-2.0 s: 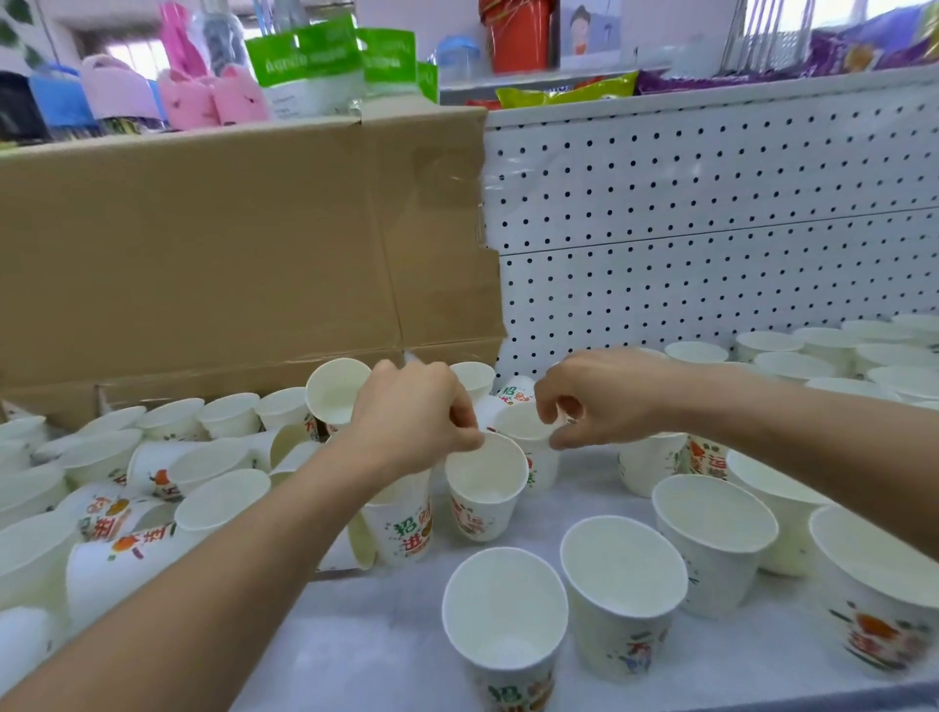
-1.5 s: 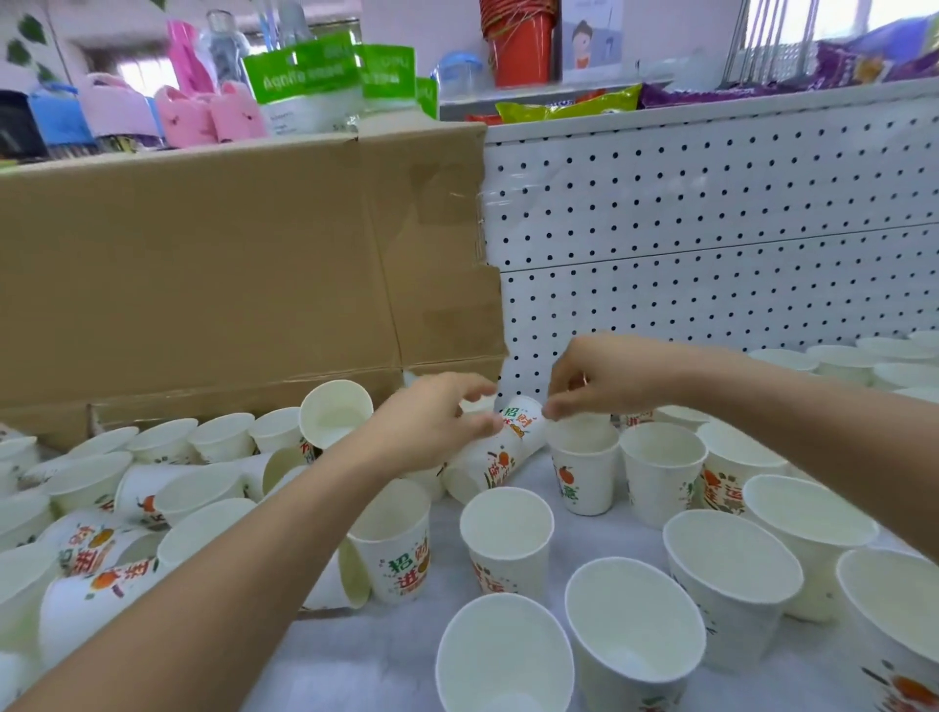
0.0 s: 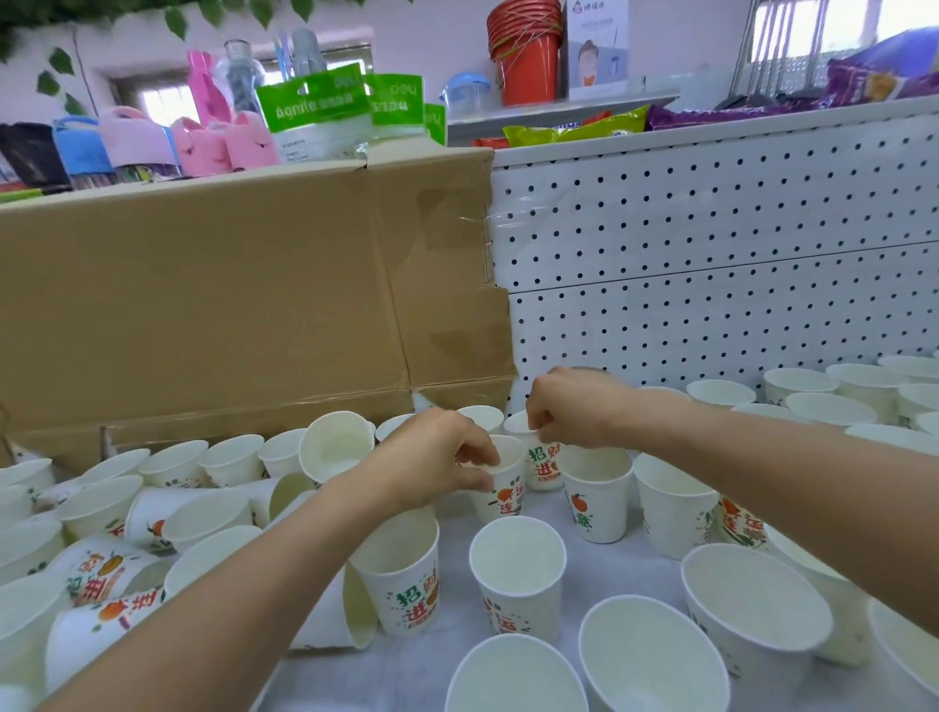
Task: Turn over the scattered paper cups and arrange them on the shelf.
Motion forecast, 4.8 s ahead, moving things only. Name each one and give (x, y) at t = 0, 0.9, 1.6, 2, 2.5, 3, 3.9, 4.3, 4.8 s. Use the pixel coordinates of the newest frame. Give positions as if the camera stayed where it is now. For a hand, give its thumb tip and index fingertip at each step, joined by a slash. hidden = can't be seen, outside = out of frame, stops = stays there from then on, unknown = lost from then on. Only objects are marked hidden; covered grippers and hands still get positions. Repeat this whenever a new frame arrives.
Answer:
white printed paper cup: (499, 476) (375, 513) (375, 513) (375, 513) hidden hidden hidden hidden hidden
white printed paper cup: (537, 449) (439, 469) (439, 469) (439, 469) hidden hidden hidden hidden hidden
white printed paper cup: (398, 570) (464, 553) hidden hidden hidden hidden hidden hidden hidden
white printed paper cup: (335, 611) (344, 594) (431, 589) (484, 571) (517, 577) (517, 577) hidden hidden hidden
white printed paper cup: (336, 446) (336, 446) (336, 446) (336, 446) (338, 446) (323, 438) (367, 692) (401, 681) (424, 659)
white printed paper cup: hidden (356, 528) (356, 528) (356, 528) (357, 527) (408, 538) (376, 557) stops
left hand: (494, 478)/(498, 459) (351, 663)/(365, 539) (415, 617)/(393, 603) (320, 505)/(328, 475) (304, 479)/(333, 450) (313, 462)/(317, 452) outside/(351, 706) outside/(176, 685) (282, 633)/(314, 630)
right hand: (547, 425)/(545, 428) (462, 569)/(459, 568) (419, 629)/(391, 571) (459, 637)/(494, 618) (406, 493)/(366, 501) (454, 491)/(408, 506) outside outside/(373, 690) outside/(327, 686)

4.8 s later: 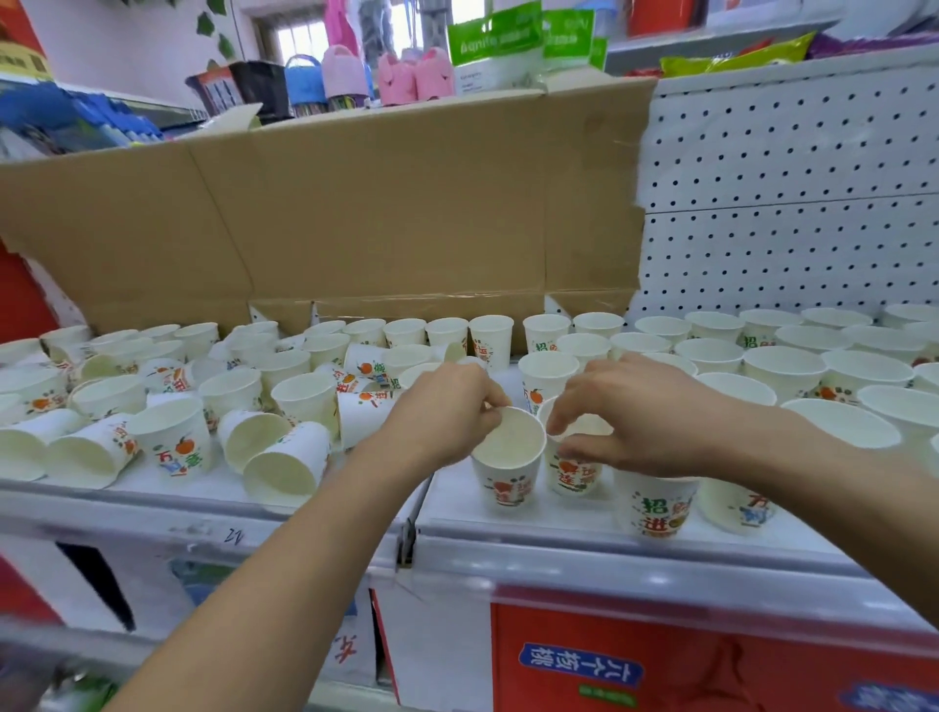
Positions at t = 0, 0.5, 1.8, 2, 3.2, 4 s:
white printed paper cup: (421, 379) (428, 397) (459, 380) (466, 387) (512, 376) (512, 376)
white printed paper cup: hidden hidden (402, 367) (407, 368) (453, 381) (453, 381)
white printed paper cup: (467, 386) (467, 386) (467, 386) (467, 386) (435, 367) (455, 353)
left hand: (493, 404)/(508, 411) (419, 393)/(428, 375) (414, 362)/(429, 339) (425, 375)/(434, 353) (376, 374)/(389, 337) (414, 370)/(431, 336)
right hand: (541, 442)/(533, 424) (506, 374)/(505, 371) (452, 357)/(452, 353) (471, 368)/(466, 370) (439, 351)/(453, 350) (436, 345)/(439, 343)

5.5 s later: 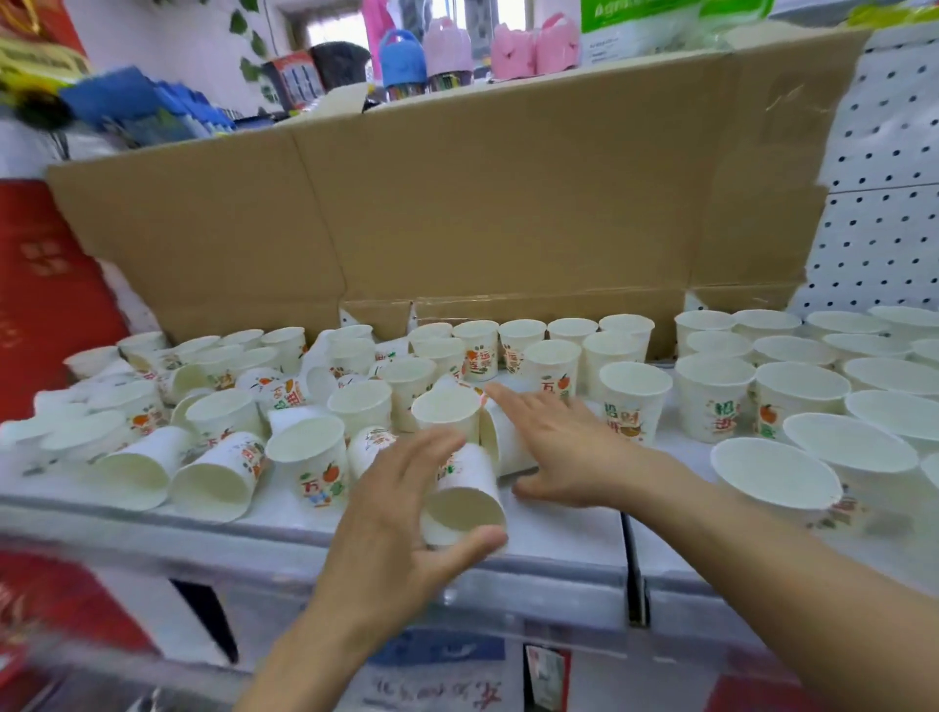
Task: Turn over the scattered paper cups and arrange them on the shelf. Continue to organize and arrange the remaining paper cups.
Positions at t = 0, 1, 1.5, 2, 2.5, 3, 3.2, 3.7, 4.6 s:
white printed paper cup: (506, 436) (572, 460) (661, 453) (680, 444) (680, 444) hidden hidden hidden hidden
white printed paper cup: (461, 495) (511, 465) (569, 468) (568, 473) stops
white printed paper cup: (446, 415) (446, 415) (446, 415) (446, 415) (505, 458) (550, 465) stops
white printed paper cup: (371, 451) (371, 451) (371, 451) (406, 474) (413, 458) (464, 471) stops
white printed paper cup: hidden hidden hidden hidden (457, 404) (457, 404) (457, 404) (478, 387) (486, 389)
white printed paper cup: hidden hidden hidden hidden hidden hidden (399, 393) (395, 392) (423, 361)
left hand: (504, 532)/(474, 437) (540, 438)/(526, 374) (607, 474)/(570, 391) (408, 482)/(404, 422) (401, 414)/(420, 397) (420, 369)/(440, 348) (395, 369)/(407, 356) (407, 377)/(409, 387) (304, 403)/(343, 378)
right hand: (508, 478)/(484, 373) (553, 469)/(554, 404) (672, 438)/(661, 439) (482, 446)/(466, 404) (516, 453)/(510, 456) (478, 391)/(483, 388) (436, 387)/(460, 368) (448, 399)/(464, 350) (438, 357)/(421, 344)

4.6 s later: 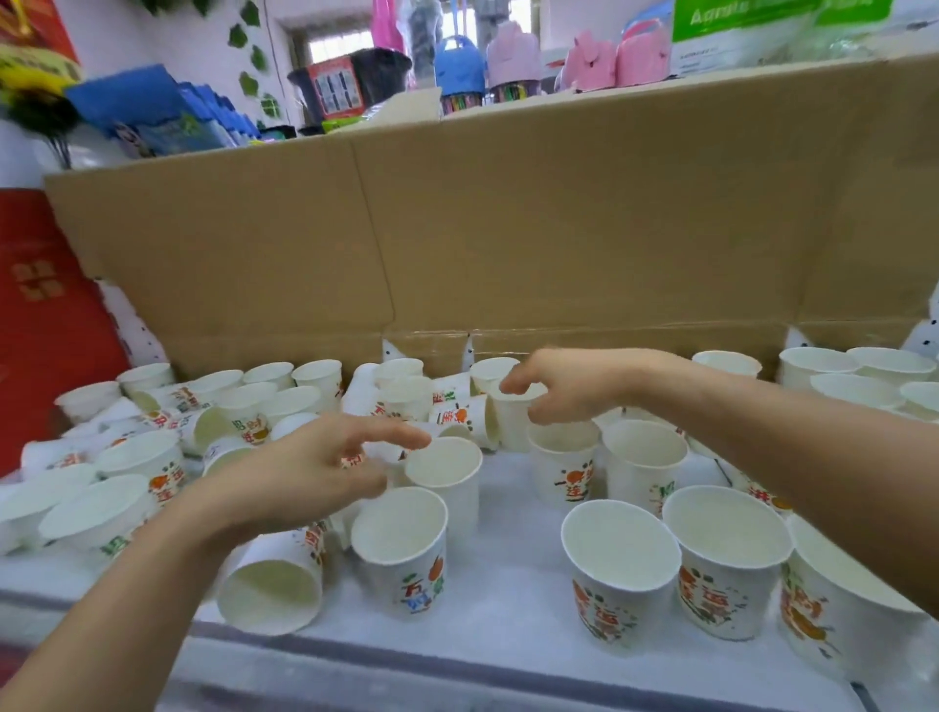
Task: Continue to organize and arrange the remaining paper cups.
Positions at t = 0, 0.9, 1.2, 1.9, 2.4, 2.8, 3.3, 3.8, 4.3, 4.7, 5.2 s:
white printed paper cup: (401, 548) (525, 527) (526, 528) hidden hidden hidden hidden hidden hidden hidden hidden
white printed paper cup: (445, 484) (563, 462) (559, 462) hidden hidden hidden hidden hidden hidden hidden hidden
white printed paper cup: (516, 411) (596, 399) (599, 405) hidden hidden hidden hidden hidden hidden hidden hidden
white printed paper cup: (274, 580) (274, 580) (274, 580) (295, 578) (324, 551) (314, 537) stops
white printed paper cup: hidden hidden hidden (412, 572) (418, 558) (436, 549) stops
white printed paper cup: hidden hidden hidden (422, 451) (422, 451) (422, 451) (427, 459) (456, 447) (456, 471) stops
white printed paper cup: hidden hidden hidden (457, 416) (457, 416) (457, 416) (460, 415) (508, 410) (515, 429) stops
white printed paper cup: hidden hidden hidden hidden hidden hidden hidden hidden (440, 392) (443, 394) (479, 370)
white printed paper cup: hidden hidden hidden hidden hidden hidden hidden hidden (390, 406) (386, 398) (409, 392)
left hand: (390, 473)/(440, 441) (555, 482)/(572, 434) (555, 475)/(566, 408) (287, 594)/(312, 528) (296, 490)/(364, 471) (290, 441)/(334, 435) (451, 439)/(419, 422) (444, 404)/(448, 406) (402, 394)/(412, 362) (393, 397)/(398, 392) (415, 390)/(423, 389)
right hand: (534, 407)/(503, 388) (596, 404)/(568, 376) (590, 406)/(562, 377) (423, 589)/(309, 533) (345, 596)/(389, 471) (335, 470)/(387, 419) (464, 415)/(481, 428) (522, 397)/(525, 402) (462, 376)/(448, 366) (454, 364)/(449, 369) (498, 337)/(493, 342)

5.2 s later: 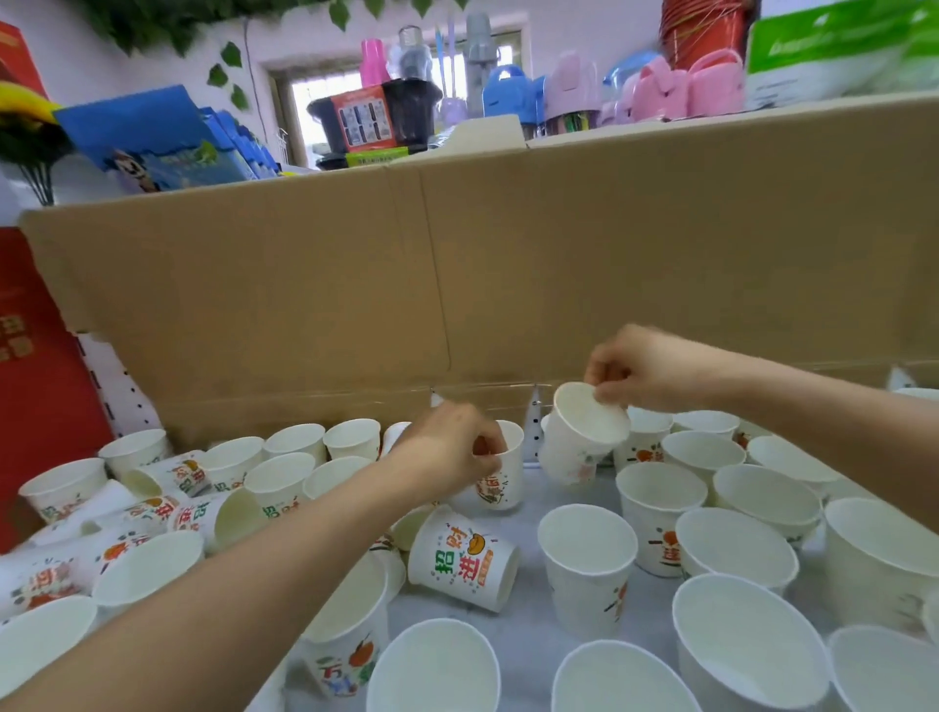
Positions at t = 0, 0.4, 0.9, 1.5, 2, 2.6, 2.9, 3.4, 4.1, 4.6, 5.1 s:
white printed paper cup: (434, 671) (434, 671) (434, 671) (434, 671) (434, 671) (434, 671) (434, 671) (434, 671) (478, 643) hidden hidden
white printed paper cup: (581, 433) (605, 479) hidden hidden hidden hidden hidden hidden hidden hidden hidden
white printed paper cup: (497, 464) (510, 488) (510, 488) (510, 488) hidden hidden hidden hidden hidden hidden hidden
white printed paper cup: (462, 558) (462, 558) (462, 558) (462, 558) (461, 578) (511, 546) (500, 532) (473, 557) hidden hidden hidden
white printed paper cup: hidden (419, 495) (419, 495) (449, 481) (452, 471) (452, 471) (452, 471) hidden hidden hidden hidden
white printed paper cup: hidden (360, 530) (360, 530) (360, 530) (380, 515) (420, 537) (401, 525) (354, 566) (354, 566) hidden hidden
white printed paper cup: (345, 628) (345, 628) (345, 628) (345, 628) (345, 628) (345, 628) (345, 628) (317, 654) outside stops
left hand: (497, 459)/(504, 456) (477, 423)/(485, 414) (392, 486)/(391, 452) (366, 482)/(392, 466) (399, 530)/(379, 482) (421, 508)/(390, 501) (403, 513)/(413, 505) (349, 686)/(369, 533) (284, 658)/(301, 575) outside/(106, 668) outside/(359, 693)
right hand: (600, 393)/(596, 399) (595, 413)/(603, 427) (411, 456)/(399, 435) (452, 473)/(466, 481) (440, 612)/(403, 543) (501, 553)/(499, 548) (504, 536)/(506, 532) outside/(339, 641) (425, 678)/(423, 592) (287, 690)/(273, 654) (497, 627)/(518, 678)

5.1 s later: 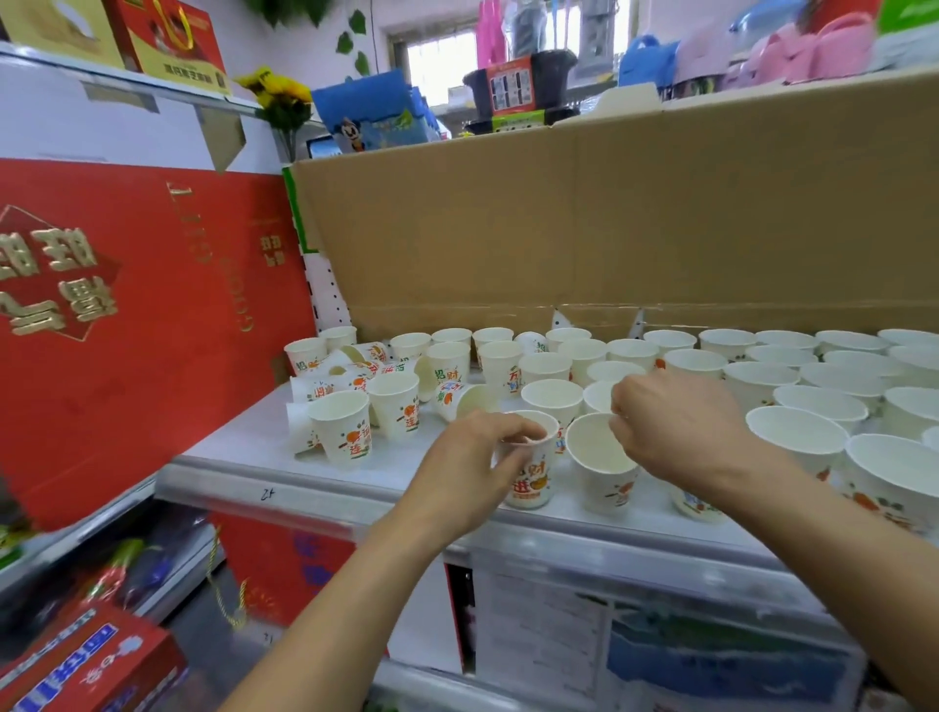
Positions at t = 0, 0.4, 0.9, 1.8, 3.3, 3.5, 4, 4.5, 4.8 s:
white printed paper cup: (467, 402) (467, 402) (445, 401) (427, 429) hidden hidden hidden hidden hidden
white printed paper cup: (302, 427) (302, 427) (301, 423) (312, 427) (360, 413) (360, 413) (360, 413) hidden hidden
white printed paper cup: (342, 427) (342, 427) (342, 427) (351, 437) (434, 425) (434, 425) (434, 425) hidden hidden
white printed paper cup: (393, 404) (393, 404) (393, 404) (384, 388) (454, 403) stops
left hand: (531, 443)/(548, 422) (423, 445)/(415, 386) (317, 456)/(312, 368) (308, 443)/(305, 406) (435, 353)/(450, 317) (438, 357)/(454, 320) (453, 349)/(468, 315) (530, 349)/(543, 325) (535, 353)/(558, 321)
right hand: (626, 402)/(641, 418) (511, 369)/(514, 359) (443, 429)/(457, 371) (340, 409)/(367, 396) (520, 355)/(523, 338) (521, 353)/(525, 331) (522, 355)/(527, 334) (590, 337)/(595, 326) (589, 359)/(584, 333)

